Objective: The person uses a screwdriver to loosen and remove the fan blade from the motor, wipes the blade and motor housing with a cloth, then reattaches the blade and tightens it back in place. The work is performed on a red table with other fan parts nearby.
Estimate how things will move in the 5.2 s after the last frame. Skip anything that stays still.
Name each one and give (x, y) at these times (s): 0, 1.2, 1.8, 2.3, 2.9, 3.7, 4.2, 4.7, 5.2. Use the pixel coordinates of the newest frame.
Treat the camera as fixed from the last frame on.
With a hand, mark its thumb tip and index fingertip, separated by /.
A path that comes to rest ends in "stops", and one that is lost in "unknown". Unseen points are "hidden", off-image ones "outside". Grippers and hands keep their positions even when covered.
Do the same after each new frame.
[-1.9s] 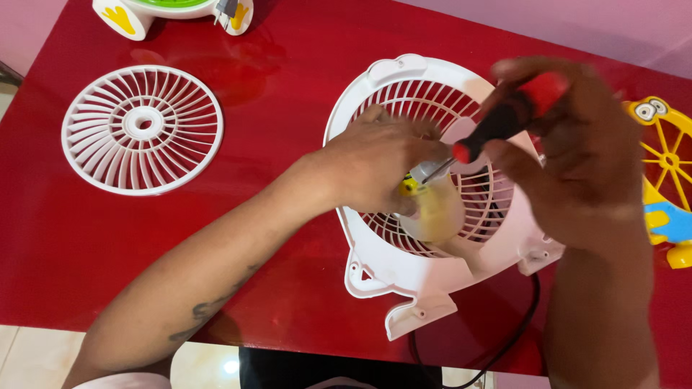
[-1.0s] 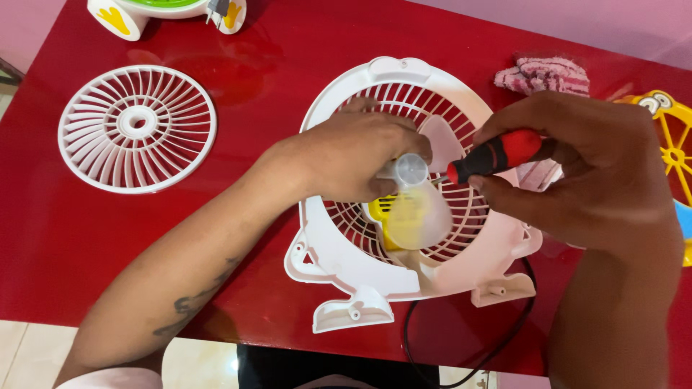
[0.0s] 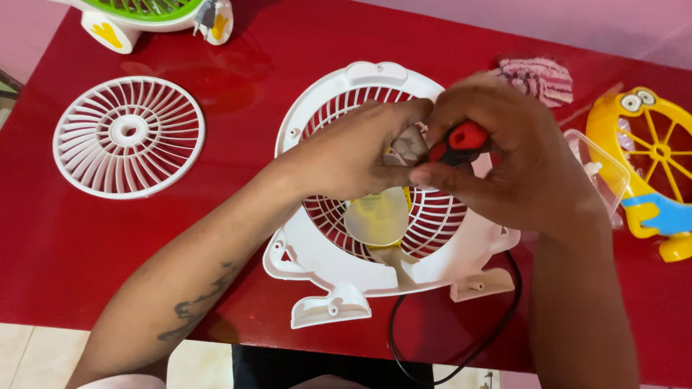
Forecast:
red and black screwdriver: (452, 149) (466, 142) (457, 150) (467, 146) (456, 150) (456, 160) (445, 156) (461, 148) (456, 143)
left hand: (416, 177)/(432, 127) (425, 173)/(439, 160) (410, 180)/(434, 157) (434, 169)/(446, 158) (412, 177)/(452, 149) (430, 191)/(441, 160) (435, 193)/(454, 146) (420, 186)/(428, 160) (419, 179)/(418, 170)
right hand: (417, 183)/(442, 139) (444, 160)/(475, 137) (457, 162)/(490, 147) (463, 171)/(482, 143) (474, 173)/(487, 147) (441, 170)/(480, 140) (449, 185)/(431, 144) (416, 162)/(456, 152) (429, 172)/(420, 136)

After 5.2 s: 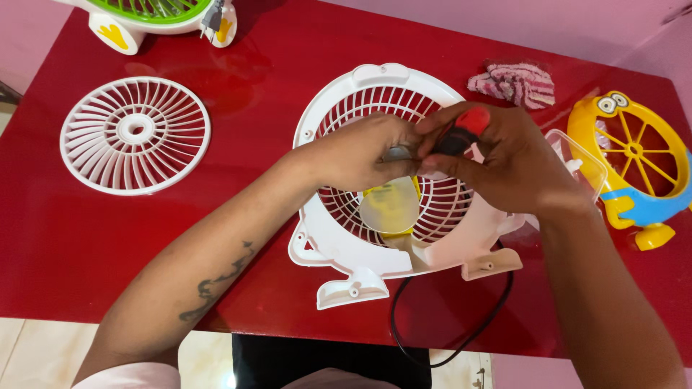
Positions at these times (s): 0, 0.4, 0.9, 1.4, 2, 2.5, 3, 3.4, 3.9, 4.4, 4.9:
left hand: (420, 174)/(419, 166) (417, 172)/(425, 157) (412, 175)/(442, 143) (409, 169)/(448, 127) (411, 172)/(441, 132) (409, 173)/(447, 116) (411, 169)/(418, 171) (420, 172)/(457, 108) (411, 165)/(449, 111) (413, 172)/(458, 119) (420, 173)/(453, 128)
right hand: (429, 167)/(422, 133) (416, 158)/(440, 144) (428, 174)/(438, 152) (440, 171)/(433, 146) (419, 161)/(434, 136) (427, 179)/(419, 156) (419, 168)/(443, 147) (427, 184)/(425, 160) (430, 161)/(451, 145) (443, 177)/(427, 149) (416, 171)/(446, 150)

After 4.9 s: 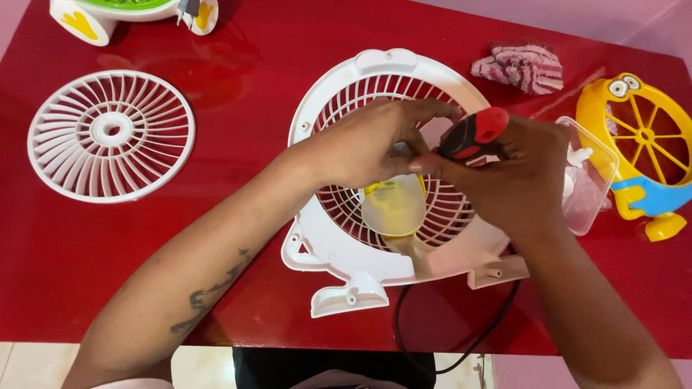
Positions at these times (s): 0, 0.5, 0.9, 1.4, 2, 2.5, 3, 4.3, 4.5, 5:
red and black screwdriver: (464, 137) (458, 140) (459, 144) (461, 131) (454, 130) (460, 141) (454, 148) (468, 127) stops
left hand: (424, 168)/(458, 121) (416, 164)/(456, 108) (417, 166)/(463, 109) (418, 168)/(443, 123) (420, 168)/(443, 119) (423, 171)/(448, 103) (422, 175)/(452, 111) (427, 168)/(452, 156) (434, 171)/(455, 159) (423, 165)/(458, 149)
right hand: (420, 166)/(451, 144) (427, 168)/(452, 132) (439, 177)/(444, 147) (420, 166)/(447, 139) (427, 162)/(444, 133) (436, 179)/(443, 127) (444, 175)/(438, 120) (443, 166)/(475, 84) (441, 143)/(492, 120) (471, 150)/(472, 81)

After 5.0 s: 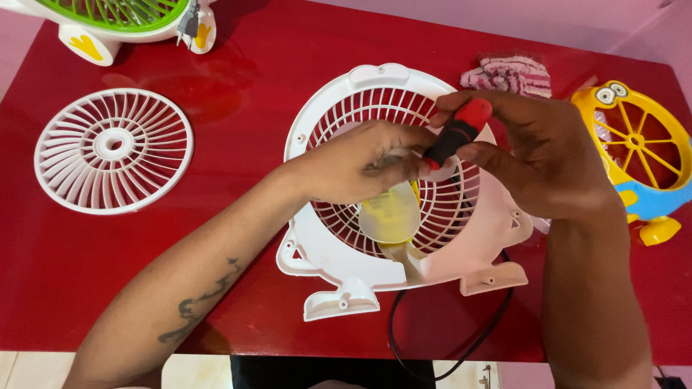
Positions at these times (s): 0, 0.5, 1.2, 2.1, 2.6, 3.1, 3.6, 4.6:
red and black screwdriver: (454, 135) (455, 146) (458, 151) (449, 149) (447, 136) (456, 148) (444, 143) (456, 139)
left hand: (414, 172)/(448, 155) (434, 188)/(428, 163) (436, 186)/(434, 162) (433, 181)/(432, 146) (427, 176)/(446, 161) (437, 187)/(431, 152) (418, 179)/(444, 172) (436, 176)/(457, 140)
right hand: (458, 157)/(456, 90) (438, 163)/(468, 127) (435, 170)/(484, 114) (425, 171)/(480, 110) (446, 150)/(447, 97) (435, 164)/(489, 120) (455, 149)/(461, 103) (492, 152)/(460, 88)

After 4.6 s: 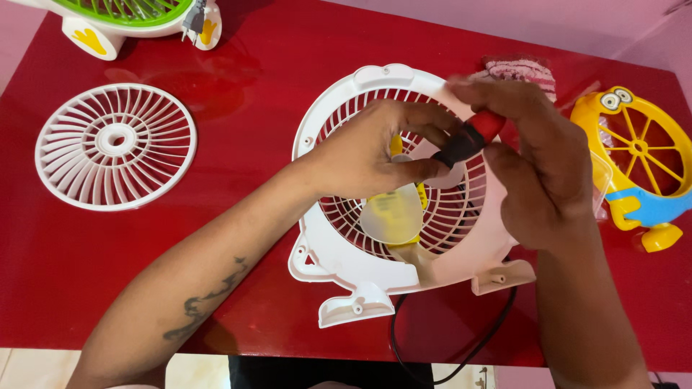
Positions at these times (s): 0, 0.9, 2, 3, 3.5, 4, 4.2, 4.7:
red and black screwdriver: (465, 140) (445, 149) (459, 138) (457, 141) (460, 141) (471, 141) (459, 144) (457, 152)
left hand: (442, 177)/(464, 141) (438, 198)/(441, 156) (422, 179)/(439, 142) (420, 182)/(438, 143) (420, 183)/(436, 142) (399, 186)/(434, 153) (402, 184)/(433, 148) (422, 185)/(433, 166)
right hand: (501, 154)/(471, 89) (429, 170)/(457, 126) (443, 152)/(454, 107) (443, 156)/(451, 120) (447, 155)/(458, 119) (463, 159)/(472, 124) (445, 160)/(453, 126) (428, 186)/(444, 146)

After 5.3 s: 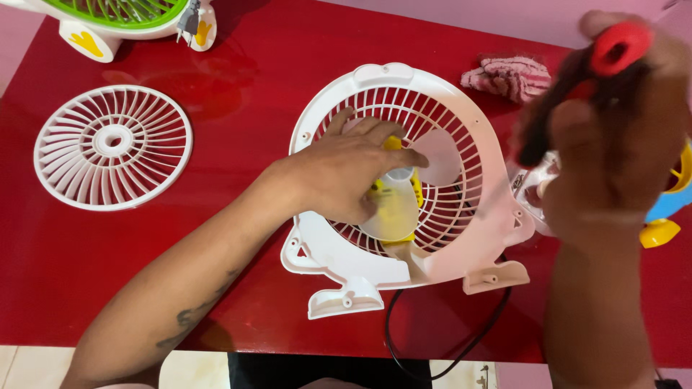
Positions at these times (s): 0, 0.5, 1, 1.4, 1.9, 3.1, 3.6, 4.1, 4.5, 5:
red and black screwdriver: (568, 97) (494, 111) (508, 110) (500, 120) (468, 142) hidden hidden hidden hidden hidden
white fan rear housing: (396, 189) (395, 180) (390, 165) (399, 178) (382, 175) stops
translucent fan blade with yellow motor housing: (399, 183) (399, 173) (392, 165) (417, 162) (406, 131) (372, 157) (373, 122) (389, 140) (376, 122) (379, 140)
pink striped cloth: (506, 78) (506, 78) (506, 78) (506, 78) (506, 78) (487, 74) (441, 119) (448, 142) (434, 179) (438, 164)
left hand: (363, 204)/(429, 162) (380, 181)/(410, 147) (368, 176)/(391, 149) (395, 181)/(432, 143) (398, 140)/(416, 100) (334, 193)/(372, 164) (351, 160)/(375, 123) (366, 175)/(394, 156) (355, 163)/(378, 137) (352, 181)/(383, 158)
right hand: (551, 109)/(580, 56) (466, 129)/(491, 120) (468, 120)/(492, 114) (462, 131)/(477, 117) (469, 124)/(460, 129) (484, 84)/(503, 63) (432, 121)/(437, 100) (424, 132)/(425, 111) (410, 179)/(405, 159) (418, 173)/(412, 151)

